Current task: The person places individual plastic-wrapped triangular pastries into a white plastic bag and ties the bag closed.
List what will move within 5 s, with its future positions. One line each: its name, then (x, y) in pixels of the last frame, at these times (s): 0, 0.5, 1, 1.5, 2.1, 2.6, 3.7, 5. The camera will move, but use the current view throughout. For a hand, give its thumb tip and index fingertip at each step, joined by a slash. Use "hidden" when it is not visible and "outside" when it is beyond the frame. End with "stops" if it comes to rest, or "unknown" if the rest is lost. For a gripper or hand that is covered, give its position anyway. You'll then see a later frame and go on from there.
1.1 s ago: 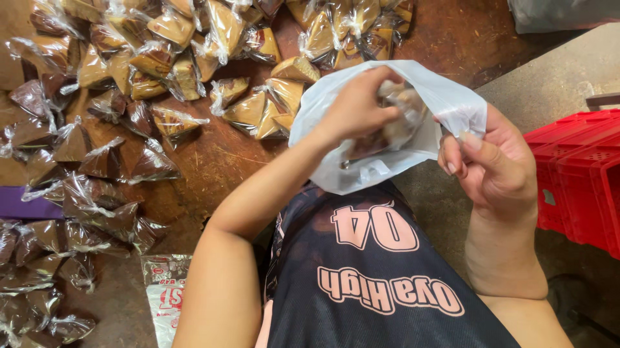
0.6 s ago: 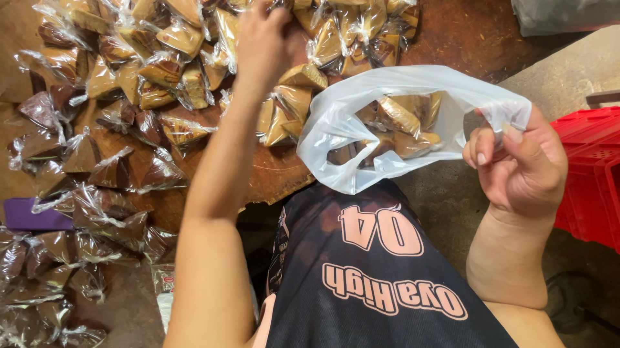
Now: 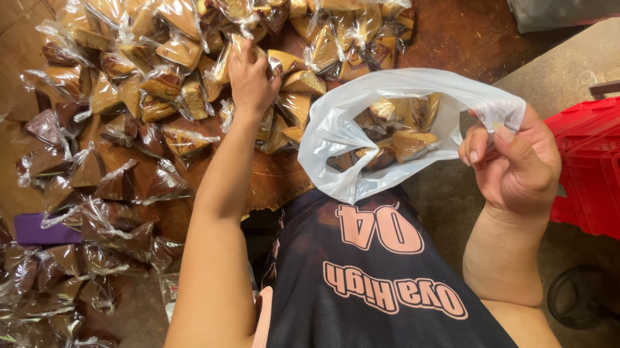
white plastic bag: (387, 133) (403, 136) (412, 124) (381, 166) (355, 140) (361, 126) (353, 126) (363, 128)
wrapped triangular pastry: (271, 62) (416, 150) hidden hidden hidden hidden hidden hidden
left hand: (276, 80)/(266, 71) (391, 165)/(403, 143) (323, 215)/(337, 184) (453, 170)/(556, 59) (376, 82)/(377, 107) (339, 106)/(324, 106) (379, 120)/(382, 94) (366, 151)/(363, 130)
right hand: (509, 134)/(490, 119) (516, 128)/(487, 103) (526, 87)/(515, 75) (458, 119)/(468, 92) (378, 136)/(370, 102) (430, 133)/(428, 138) (394, 106)/(391, 70) (464, 108)/(466, 62)

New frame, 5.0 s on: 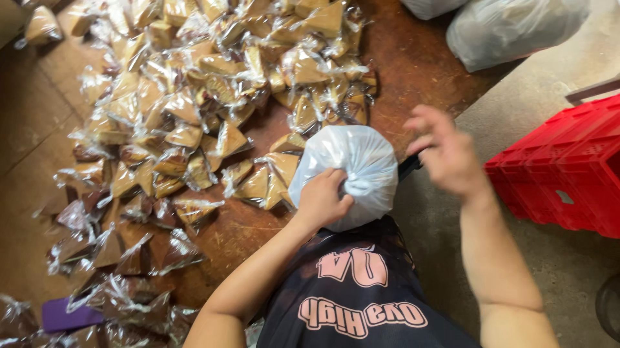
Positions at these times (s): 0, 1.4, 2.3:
white plastic bag: (346, 176) (343, 159) (344, 158)
tied white bag of pastries: (513, 29) (513, 29) (499, 1)
tied white bag of pastries: (433, 7) (433, 7) outside
left hand: (352, 196)/(347, 177) (356, 167)/(347, 168) (364, 170)/(349, 172)
right hand: (425, 148)/(416, 112) outside outside

